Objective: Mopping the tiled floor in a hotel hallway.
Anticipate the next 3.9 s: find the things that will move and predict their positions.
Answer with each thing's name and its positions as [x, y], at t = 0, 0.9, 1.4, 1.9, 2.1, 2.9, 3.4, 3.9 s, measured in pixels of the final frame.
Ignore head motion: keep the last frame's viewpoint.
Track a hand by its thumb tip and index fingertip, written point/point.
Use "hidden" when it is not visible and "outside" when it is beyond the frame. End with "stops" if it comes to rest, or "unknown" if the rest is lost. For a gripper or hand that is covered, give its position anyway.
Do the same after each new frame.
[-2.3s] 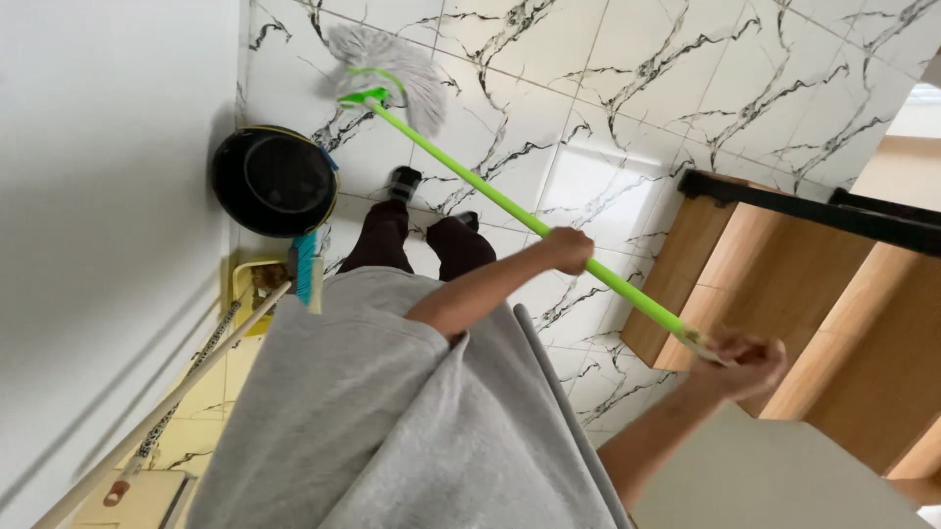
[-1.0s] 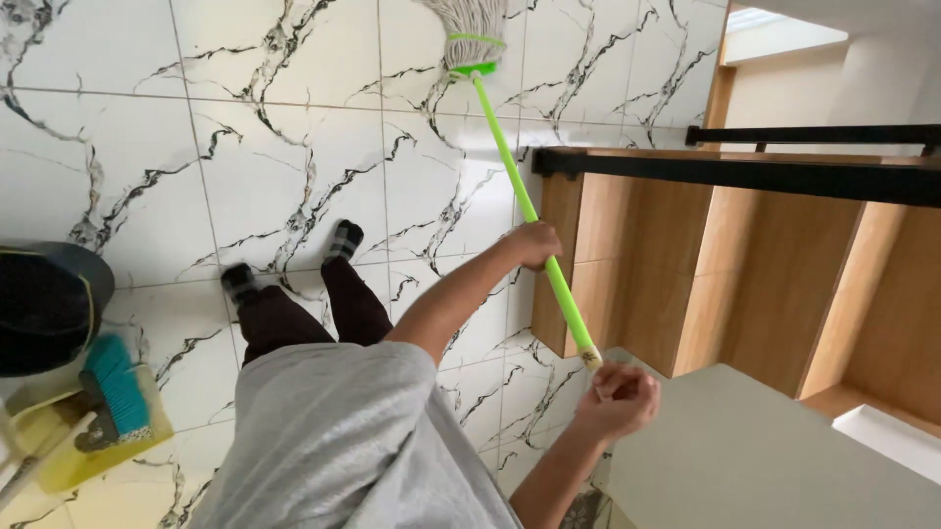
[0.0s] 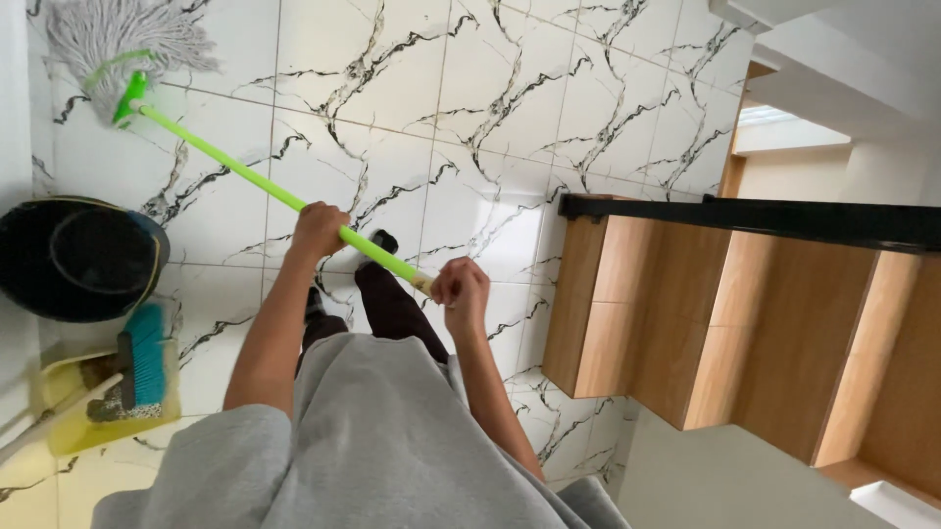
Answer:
string mop with green handle: [253, 176] [513, 319] [244, 274] [393, 317] [498, 376] [374, 332] [337, 354] [335, 359]
left hand: [352, 235]/[349, 232] [555, 378]/[554, 375] [348, 298]/[338, 295] [460, 353]/[455, 352] [543, 422]/[542, 419] [447, 345]/[445, 340] [426, 347]/[421, 347] [417, 369]/[414, 367]
right hand: [460, 273]/[458, 279] [721, 516]/[708, 516] [452, 348]/[447, 356] [602, 461]/[593, 478] outside [586, 406]/[578, 421] [546, 412]/[540, 425] [489, 455]/[483, 430]

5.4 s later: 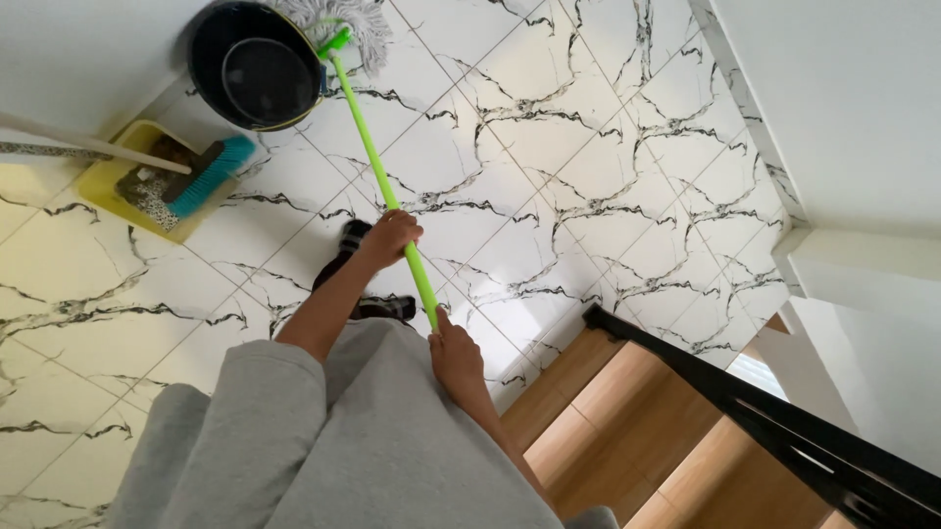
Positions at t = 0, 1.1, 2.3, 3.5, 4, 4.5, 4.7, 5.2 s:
string mop with green handle: [379, 173] [422, 176] [493, 289] [543, 414] [499, 442] [399, 288] [395, 295] [498, 425]
left hand: [416, 250]/[416, 245] [456, 261]/[458, 256] [497, 370]/[496, 368] [518, 478]/[519, 479] [480, 513]/[479, 511] [425, 346]/[419, 341] [424, 359]/[420, 354] [484, 471]/[482, 468]
right hand: [438, 338]/[445, 309] [499, 343]/[504, 328] [585, 481]/[577, 477] outside outside [536, 462]/[523, 459] [528, 481]/[513, 484] outside

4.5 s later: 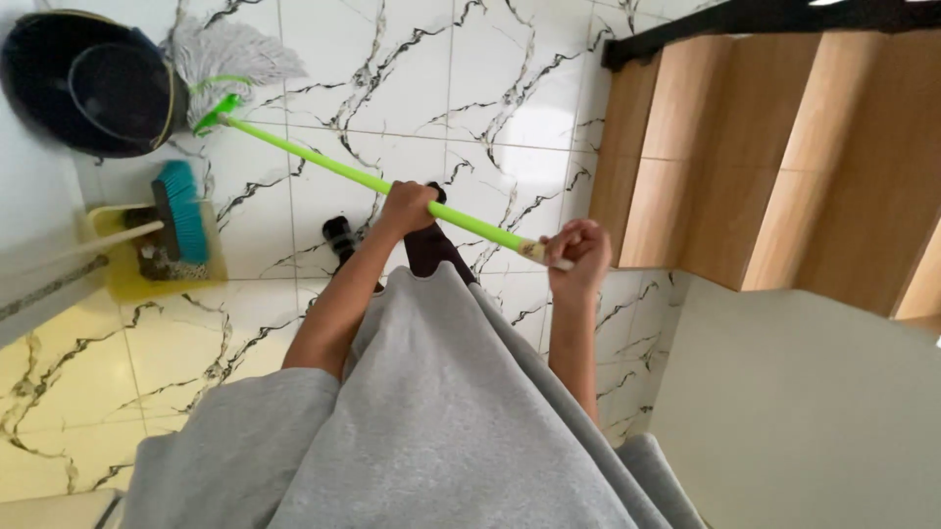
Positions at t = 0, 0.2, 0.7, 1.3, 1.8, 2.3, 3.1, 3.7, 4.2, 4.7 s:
string mop with green handle: [360, 178] [361, 187] [546, 226] [511, 266] [413, 227] [410, 221] [407, 198] [496, 305] [394, 270] [420, 235]
left hand: [441, 212]/[433, 211] [448, 222]/[441, 221] [577, 273]/[573, 272] [554, 314]/[552, 313] [472, 307]/[474, 305] [445, 301]/[445, 301] [440, 272]/[441, 273] [527, 358]/[526, 353] [461, 290]/[454, 289] [501, 244]/[492, 244]
right hand: [601, 231]/[585, 237] [602, 252]/[589, 265] [688, 382]/[658, 389] [717, 425]/[702, 421] [520, 416]/[526, 392] [475, 427]/[493, 403] [463, 385]/[476, 363] [640, 462]/[632, 451] [637, 332]/[619, 323] [698, 274]/[668, 293]

